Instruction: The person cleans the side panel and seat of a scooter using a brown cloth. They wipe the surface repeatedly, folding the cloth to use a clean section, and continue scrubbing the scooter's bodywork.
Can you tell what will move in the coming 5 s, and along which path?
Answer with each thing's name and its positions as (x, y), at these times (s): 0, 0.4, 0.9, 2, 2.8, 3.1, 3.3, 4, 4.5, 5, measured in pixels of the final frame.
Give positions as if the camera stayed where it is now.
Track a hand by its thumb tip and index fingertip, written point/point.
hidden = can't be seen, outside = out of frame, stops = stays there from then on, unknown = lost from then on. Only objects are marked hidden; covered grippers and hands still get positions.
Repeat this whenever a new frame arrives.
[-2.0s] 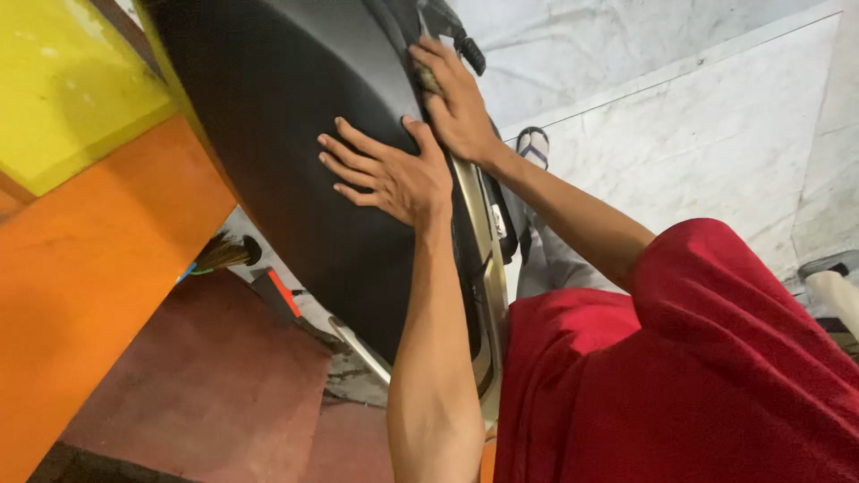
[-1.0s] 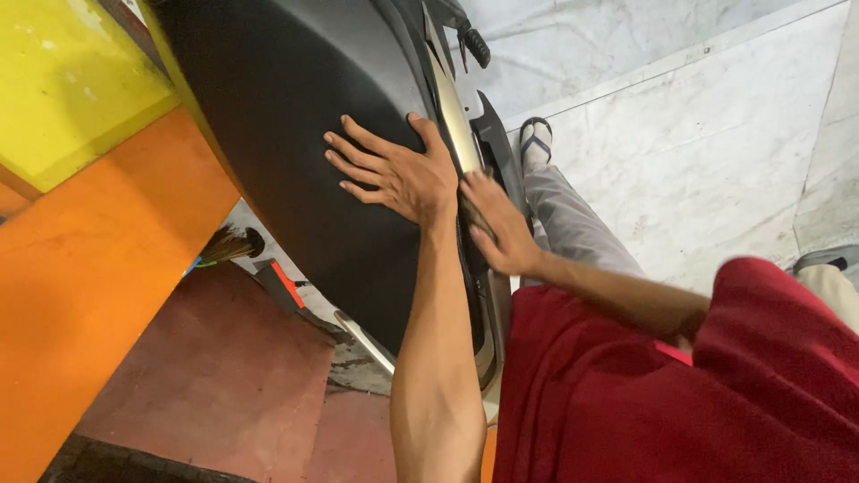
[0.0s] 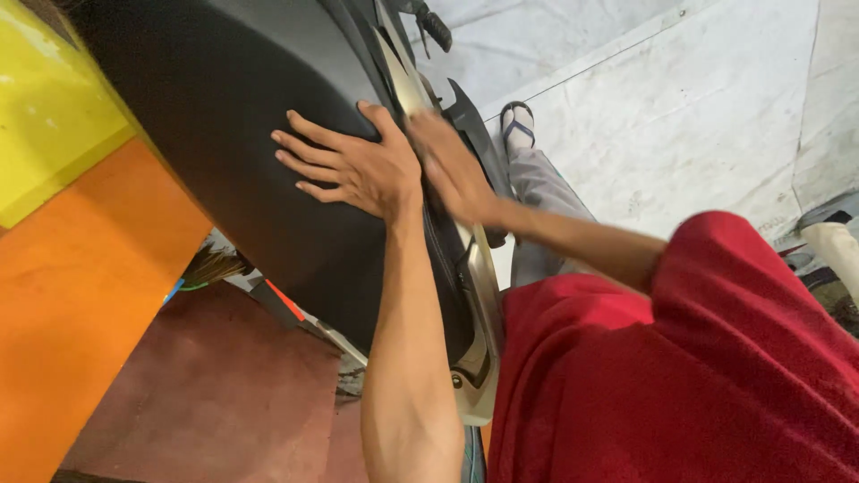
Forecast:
brown cloth: (417, 141) (414, 96) (433, 116) (392, 42) (397, 34) (415, 50) (418, 39) (417, 44) (423, 30) (421, 22)
left hand: (363, 107)/(287, 115) (362, 105)/(285, 115) (360, 87)/(284, 99) (386, 109)/(312, 115) (375, 107)/(306, 115) (375, 103)/(302, 109) (376, 108)/(305, 113) (386, 110)/(314, 111) (386, 107)/(311, 109) (385, 94)/(309, 100)
right hand: (431, 163)/(415, 125) (410, 118)/(411, 65) (432, 139)/(432, 83) (391, 7)/(382, 22) (403, 45)/(407, 28) (409, 77)/(427, 52) (411, 49)/(425, 38) (413, 55)/(422, 50) (421, 48)/(423, 40) (404, 22)/(412, 32)

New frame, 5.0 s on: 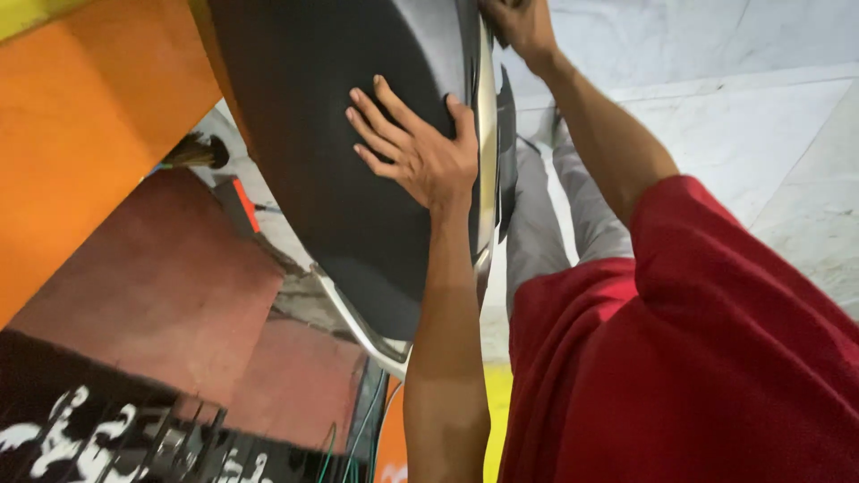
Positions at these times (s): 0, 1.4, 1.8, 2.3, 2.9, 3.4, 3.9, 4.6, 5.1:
brown cloth: (499, 11) (521, 20) (517, 3) (512, 67) (482, 11) (490, 62) (495, 79) (509, 237) (489, 102)
left hand: (452, 101)/(373, 83) (466, 116)/(386, 94) (458, 116)/(381, 96) (451, 114)/(371, 93) (442, 115)/(364, 97) (446, 111)/(365, 91) (448, 106)/(370, 90) (405, 62)/(316, 50) (408, 64)/(308, 56)
right hand: (483, 4)/(486, 16) (508, 30)/(524, 28) (504, 12)/outside (497, 68)/(505, 70) outside (485, 61)/(487, 52) (506, 65)/(499, 55) (506, 252)/(505, 215) (497, 119)/(493, 82)

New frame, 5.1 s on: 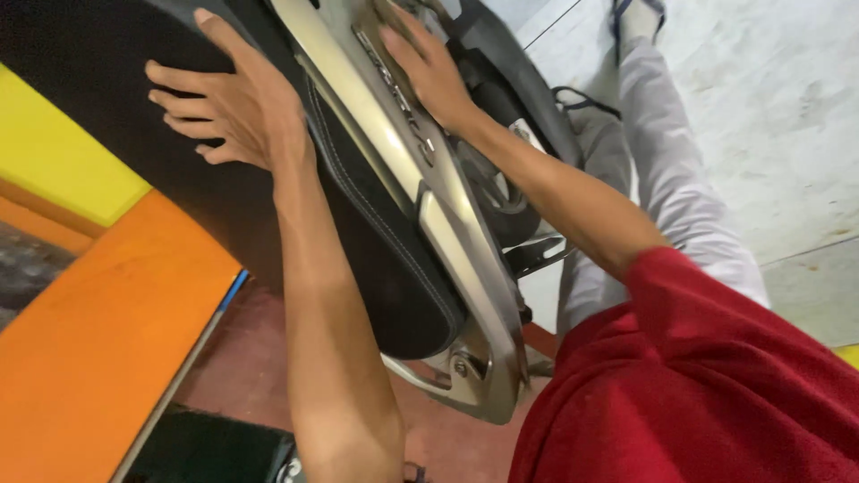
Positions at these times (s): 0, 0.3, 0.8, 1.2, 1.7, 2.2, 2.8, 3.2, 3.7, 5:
brown cloth: (383, 34) (436, 112) (380, 14) (493, 219) (439, 150) (434, 153) (466, 316) (481, 298) (548, 405) (639, 238)
left hand: (208, 23)/(141, 64) (190, 12)/(127, 61) (194, 16)/(127, 63) (187, 14)/(119, 62) (174, 9)/(101, 58) (139, 8)/(63, 40) (345, 209)/(283, 143) (428, 319)/(398, 289) (465, 387)/(499, 319) outside
right hand: (392, 46)/(385, 10) (459, 190)/(455, 143) (385, 22)/(389, 16) (485, 224)/(484, 196) (453, 179)/(441, 137) (452, 195)/(442, 148) (475, 346)/(444, 322) (484, 344)/(475, 265) (549, 441)/(512, 366) (663, 285)/(586, 193)

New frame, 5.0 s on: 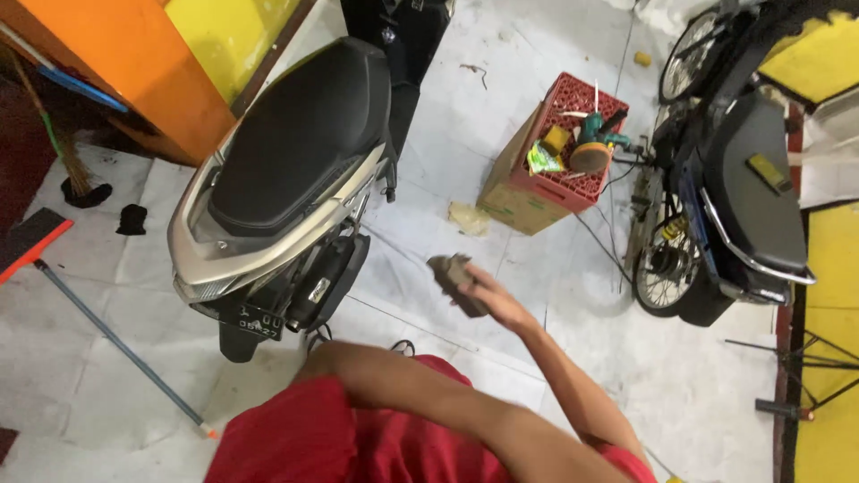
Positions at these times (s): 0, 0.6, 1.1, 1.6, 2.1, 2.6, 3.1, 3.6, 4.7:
brown cloth: (458, 283) (448, 327) (431, 275) (435, 262) (433, 278) (410, 244) (404, 252) (341, 211) (365, 225)
left hand: outside (423, 293)/(428, 297) (422, 291)/(424, 291) (429, 267)/(423, 259) (432, 273)/(423, 264) (394, 235)/(393, 216) (405, 269)/(386, 242) (356, 226)/(335, 187) (364, 260)/(364, 170)
right hand: (460, 290)/(450, 272) (461, 312)/(434, 311) (423, 292)/(441, 267) (430, 280)/(438, 259) (453, 263)/(450, 269) (462, 244)/(450, 249) (460, 243)/(443, 246) (474, 249)/(457, 250) (467, 251)/(458, 248)

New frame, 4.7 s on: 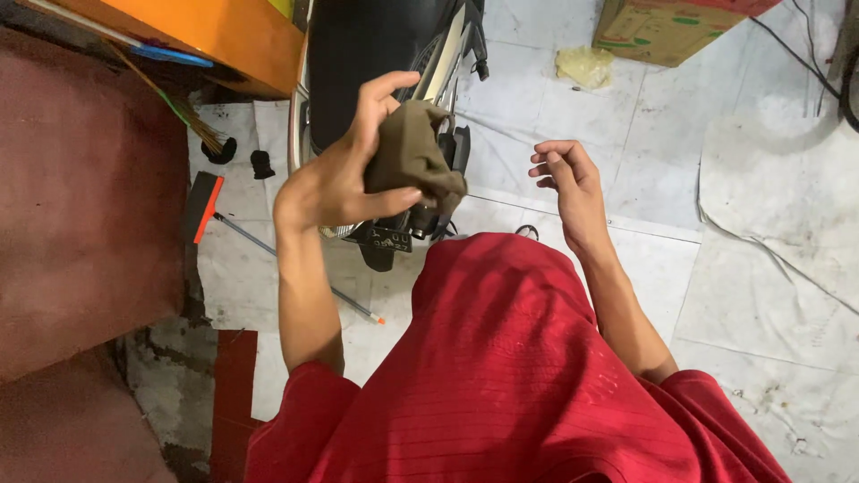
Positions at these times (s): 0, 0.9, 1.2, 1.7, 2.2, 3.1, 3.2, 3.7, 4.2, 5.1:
brown cloth: (413, 154) (399, 100) (469, 49) (484, 38) outside (517, 14) (497, 28) (475, 32) (482, 52) (580, 105)
left hand: (417, 199)/(401, 79) (461, 111)/(442, 85) (448, 50)/outside (410, 62)/outside (365, 36)/(317, 16) (463, 101)/outside (489, 90)/outside (473, 79)/outside (463, 111)/(462, 50) (544, 132)/(634, 26)
right hand: (551, 155)/(539, 152) (461, 84)/(458, 5) (505, 39)/outside (536, 21)/outside outside (580, 18)/outside (564, 32)/outside (538, 78)/outside (512, 160)/(486, 65) outside

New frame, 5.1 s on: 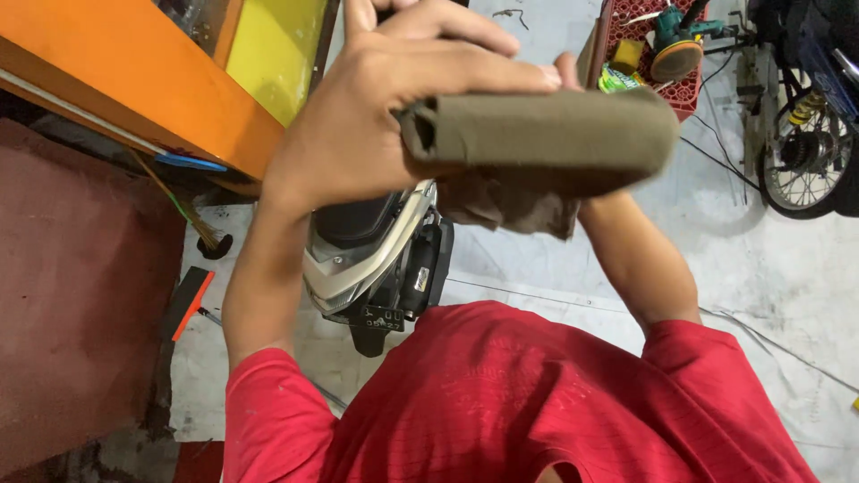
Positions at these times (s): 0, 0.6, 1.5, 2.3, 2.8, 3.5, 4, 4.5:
brown cloth: (530, 148) (481, 210) (491, 262) (488, 273) (492, 256) (490, 233) (509, 231) (520, 237)
left hand: (507, 145)/(541, 86) (461, 198)/(455, 181) (434, 216)/(482, 230) (462, 277)/(491, 238) (466, 275)/(473, 238) (493, 247)/(489, 220) (503, 225)/(502, 208) (527, 225)/(498, 204)
right hand: (566, 50)/(473, 70) (494, 217)/(449, 225) (498, 236)/(449, 260) (496, 265)/(472, 262) (518, 240)/(499, 252) (562, 202)/(515, 166) (555, 193)/(491, 177) (557, 206)/(504, 191)

